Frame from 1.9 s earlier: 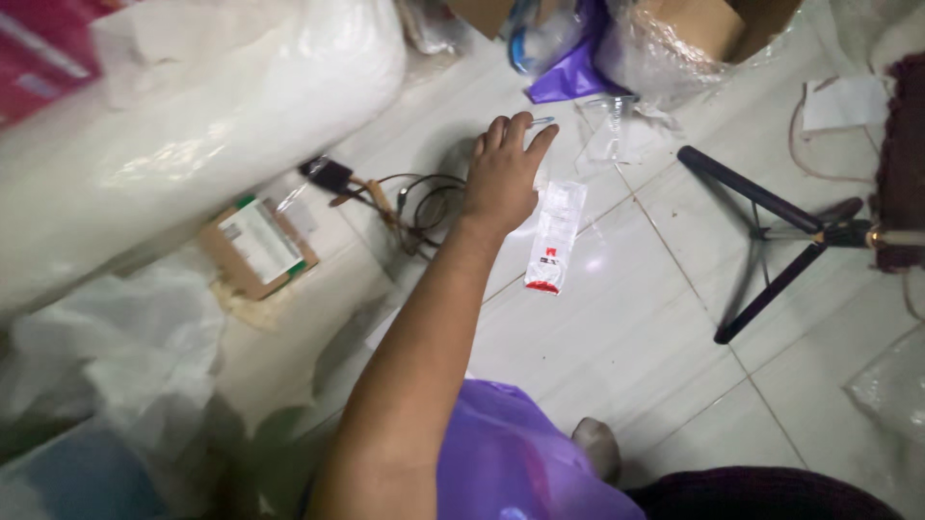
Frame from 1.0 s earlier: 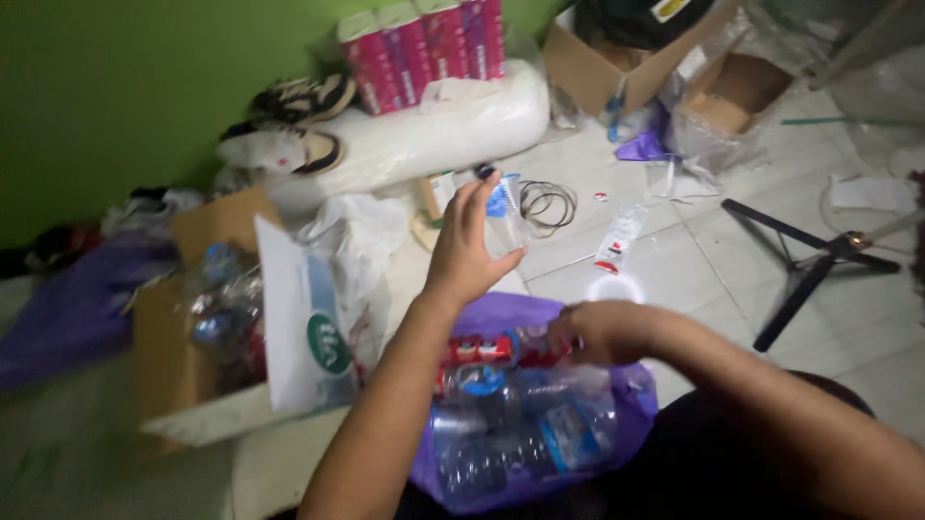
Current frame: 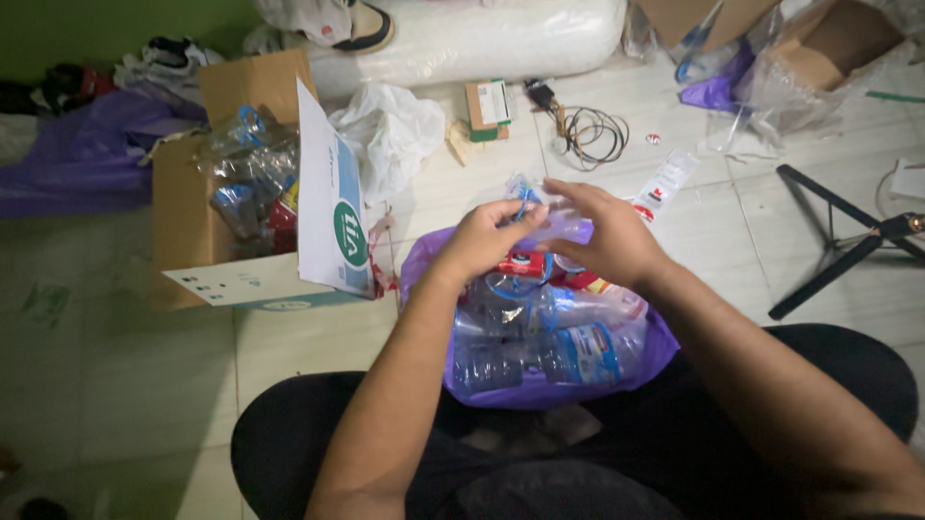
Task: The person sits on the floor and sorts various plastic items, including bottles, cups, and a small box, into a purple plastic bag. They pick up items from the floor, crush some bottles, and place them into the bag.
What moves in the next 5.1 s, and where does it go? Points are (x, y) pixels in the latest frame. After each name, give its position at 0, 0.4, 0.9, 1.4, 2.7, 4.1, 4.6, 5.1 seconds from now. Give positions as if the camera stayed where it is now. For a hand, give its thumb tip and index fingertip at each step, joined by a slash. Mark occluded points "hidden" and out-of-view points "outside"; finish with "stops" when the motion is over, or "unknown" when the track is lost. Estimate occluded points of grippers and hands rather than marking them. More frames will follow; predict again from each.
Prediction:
clear plastic cup with blue rim: (532, 207) (534, 195) (487, 197) (453, 175) (515, 237) (507, 340) (509, 305) (509, 305)
clear plastic cup with blue rim: (513, 286) (513, 286) (513, 286) (526, 271) (532, 236) (524, 342) (536, 306) (536, 306)
purple plastic bag of recyclables: (538, 318) (538, 318) (538, 318) (538, 318) (538, 318) (527, 334) (532, 327) (539, 303)
left hand: (542, 212)/(545, 218) (531, 204)/(525, 190) (500, 193)/(445, 172) (471, 192)/(445, 151) (525, 249)/(517, 217) (483, 349)/(506, 295) (532, 213)/(523, 160) (517, 125)/(487, 77)
right hand: (545, 249)/(549, 180) (540, 237)/(552, 177) (518, 266)/(528, 199) (534, 294)/(532, 274) (531, 267)/(527, 195) (614, 280)/(614, 287) (609, 306)/(607, 309) (600, 324)/(592, 323)

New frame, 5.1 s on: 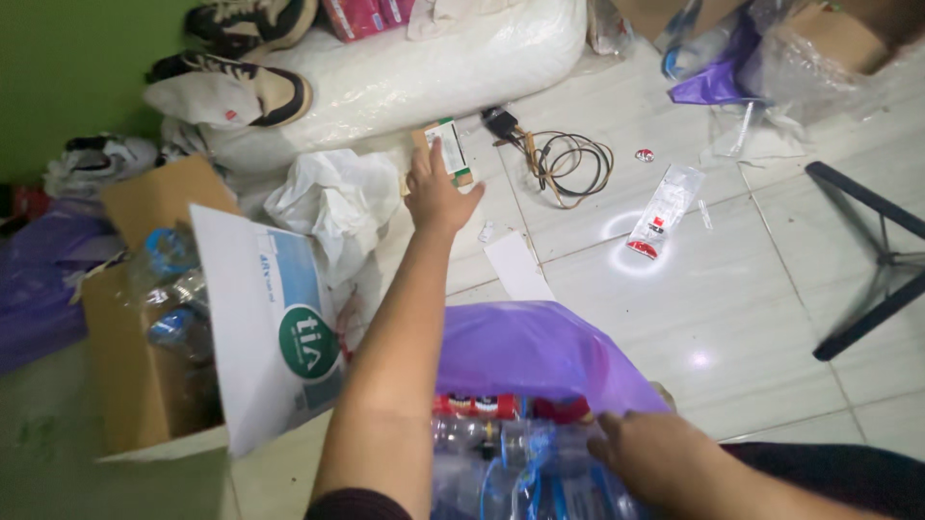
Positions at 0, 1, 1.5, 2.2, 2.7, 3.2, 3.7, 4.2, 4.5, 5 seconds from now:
small green and white carton: (445, 153) (440, 168) (464, 154) (511, 311) (519, 357) (508, 401) (524, 379) (497, 388) (491, 365) (487, 368)
purple plastic bag of recyclables: (535, 419) (557, 447) (552, 440) (538, 429) stops
left hand: (482, 189)/(435, 139) (459, 196)/(449, 165) (452, 177)/(437, 140) (501, 377)/(474, 309) (509, 386)/(470, 315) (510, 411)/(484, 361) (509, 440)/(469, 366) (508, 399)/(446, 326) (475, 372)/(421, 303) (452, 344)/(452, 317)
right hand: (610, 460)/(601, 449) (631, 511)/(613, 484) (617, 451)/(585, 420) (551, 335)/(559, 248) (529, 400)/(532, 288) (548, 420)/(509, 365) (564, 375)/(547, 308) (558, 333)/(492, 368) (546, 323)/(515, 317) (530, 362)/(524, 316)

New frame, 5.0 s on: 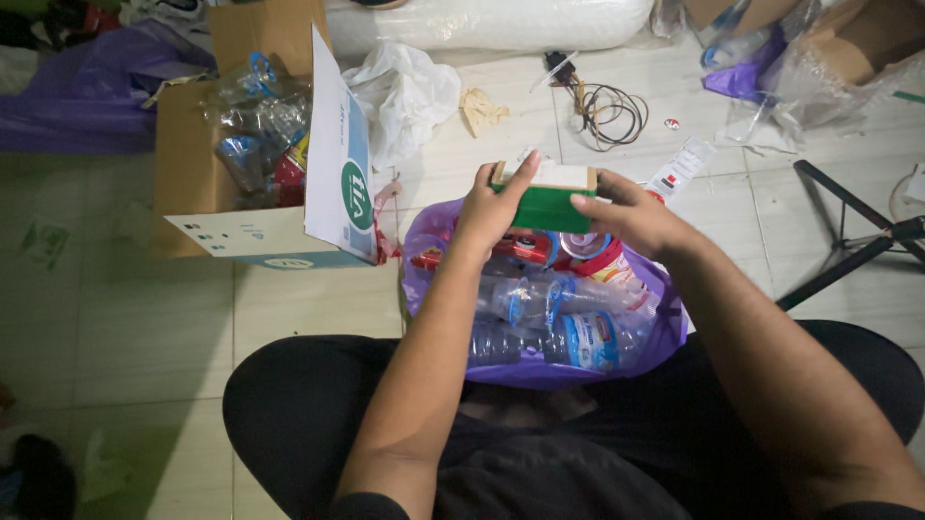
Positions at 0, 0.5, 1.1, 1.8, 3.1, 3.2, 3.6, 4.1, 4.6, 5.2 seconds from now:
small green and white carton: (546, 198) (589, 162) (515, 216) (494, 215) (531, 213) stops
clear plastic cup with blue rim: (730, 51) (730, 51) (730, 51) (730, 51) (730, 51) (730, 51) (730, 51) (730, 51) (749, 77) (719, 101)
purple plastic bag of recyclables: (543, 295) (549, 287) (548, 287) (560, 288) (570, 300) stops
left hand: (533, 160)/(517, 170) (499, 214)/(499, 196) (471, 185)/(493, 175) (476, 191)/(501, 180) (649, 129)/(669, 83) (663, 125)/(691, 77) (707, 126)/(746, 77) (734, 105)/(788, 62) (733, 104)/(775, 74) (722, 114)/(736, 87)
right hand: (581, 198)/(572, 183) (634, 146)/(613, 155) (537, 211)/(548, 190) (494, 211)/(504, 198) (662, 248)/(664, 240) (665, 251)/(667, 245) (666, 269)/(671, 274) (664, 257)/(686, 265) (665, 253)/(686, 262) (693, 234)/(706, 253)

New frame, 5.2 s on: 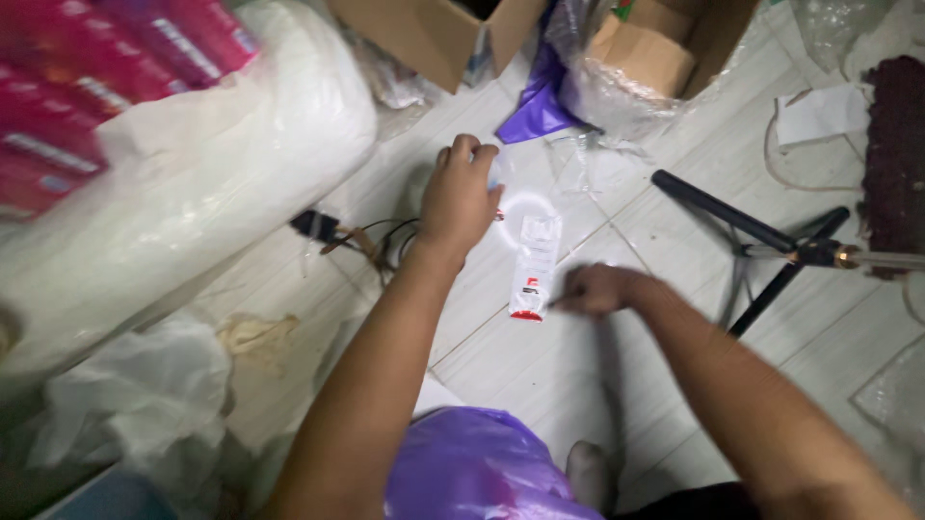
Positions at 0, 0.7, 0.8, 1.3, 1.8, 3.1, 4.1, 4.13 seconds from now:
clear plastic cup with blue rim: (487, 170) (378, 311) (375, 321) (335, 499) outside outside outside outside
clear plastic cup with thin blue rim: (574, 163) (557, 179) (560, 184) (510, 243) (399, 466) outside outside outside
left hand: (498, 191)/(493, 153) (390, 336)/(342, 318) (380, 354)/(330, 339) outside outside outside outside outside
right hand: (555, 307)/(579, 306) (555, 193)/(585, 188) (548, 203)/(579, 197) (498, 253)/(539, 242) (433, 460)/(432, 376) outside outside outside

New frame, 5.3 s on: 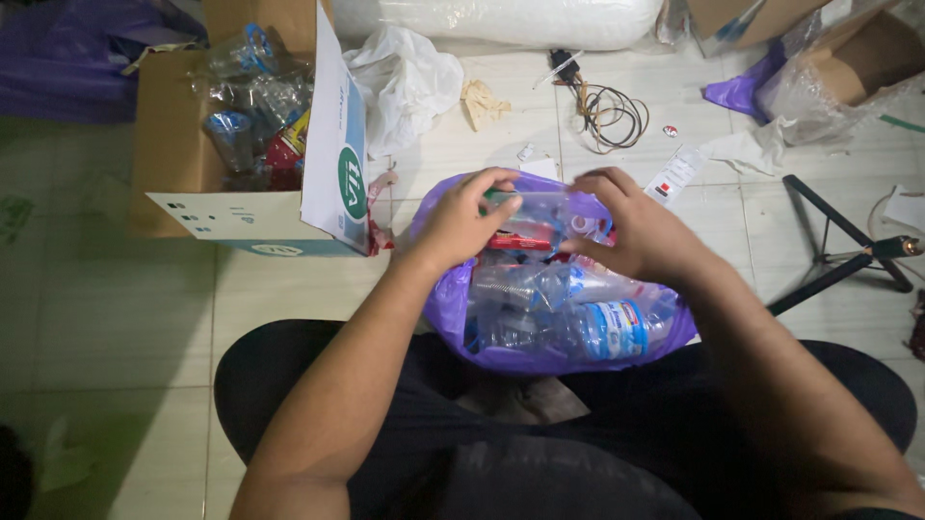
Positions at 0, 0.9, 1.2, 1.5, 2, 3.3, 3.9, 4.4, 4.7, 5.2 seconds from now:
clear plastic cup with blue rim: (532, 220) (486, 245) (458, 258) (460, 279) stops
clear plastic cup with thin blue rim: (551, 220) (507, 245) (470, 258) (468, 276) stops
purple plastic bag of recyclables: (546, 274) (542, 277) (551, 268) (555, 272) (569, 282) (535, 276) (561, 267) (534, 276) (532, 292) (532, 325)
left hand: (519, 204)/(517, 177) (455, 233)/(455, 204) (457, 233)/(453, 214) (458, 243)/(455, 221) (483, 268)/(466, 212) (398, 258)/(417, 235) (447, 265)/(438, 250) (439, 293)/(429, 275) (432, 245)/(400, 201) (338, 139)/(330, 128)
right hand: (565, 253)/(570, 197) (532, 259)/(520, 216) (493, 269)/(482, 234) (503, 262)/(495, 224) (680, 281)/(683, 232) (682, 213)/(661, 202) (724, 180)/(674, 192) (647, 255)/(622, 229) (635, 276)/(614, 231) (609, 261)/(613, 231)

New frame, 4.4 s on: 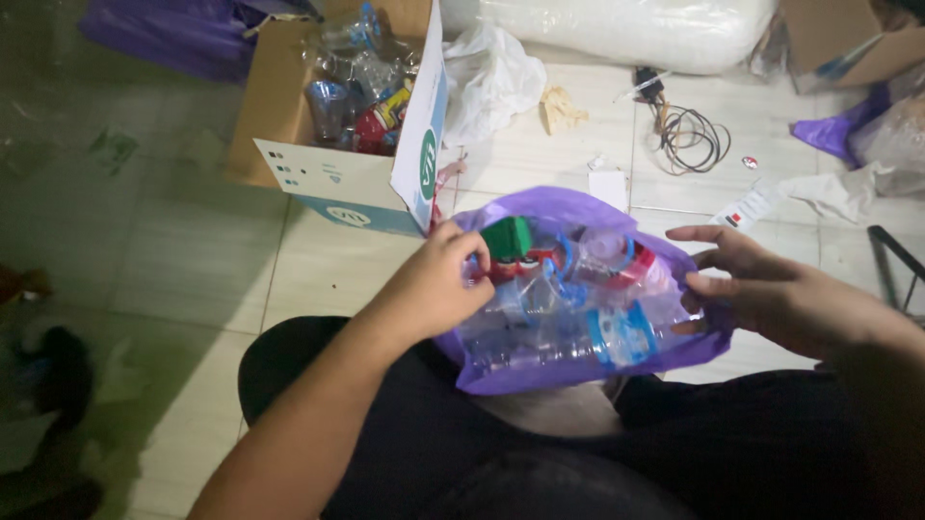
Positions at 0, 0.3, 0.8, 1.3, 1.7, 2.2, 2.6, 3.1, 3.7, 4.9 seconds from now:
purple plastic bag of recyclables: (578, 292) (573, 307) (574, 331) stops
open Vit cardboard box: (344, 108) (344, 108) (356, 96) (438, 87) (565, 105) (612, 114) (611, 119) (599, 111) (602, 93) (621, 107)
clear plastic cup with torn blue lid: (354, 32) (354, 32) (354, 32) (354, 32) (354, 32) (354, 32) (354, 32) (354, 32) (642, 80) (655, 67)
crumpled white plastic bag: (490, 77) (490, 77) (490, 77) (579, 93) (650, 174) (712, 180) (694, 187) (669, 197) stops
left hand: (488, 283)/(481, 265) (486, 239)/(463, 195) (412, 136)/(407, 126) (482, 154)/(480, 151) (540, 190)/(557, 185) (558, 221)/(586, 218) (547, 226)/(578, 223) (567, 184)/(559, 184) (563, 155)/(565, 150) (581, 172)/(550, 80)
right hand: (701, 281)/(677, 254) (684, 302)/(668, 256) (660, 282)/(668, 256) (654, 292)/(654, 270) (682, 293)/(688, 270) (700, 223)/(693, 197) (667, 232)/(653, 211) (669, 193)/(665, 171) (634, 137)/(615, 107) (657, 119)/(670, 84)

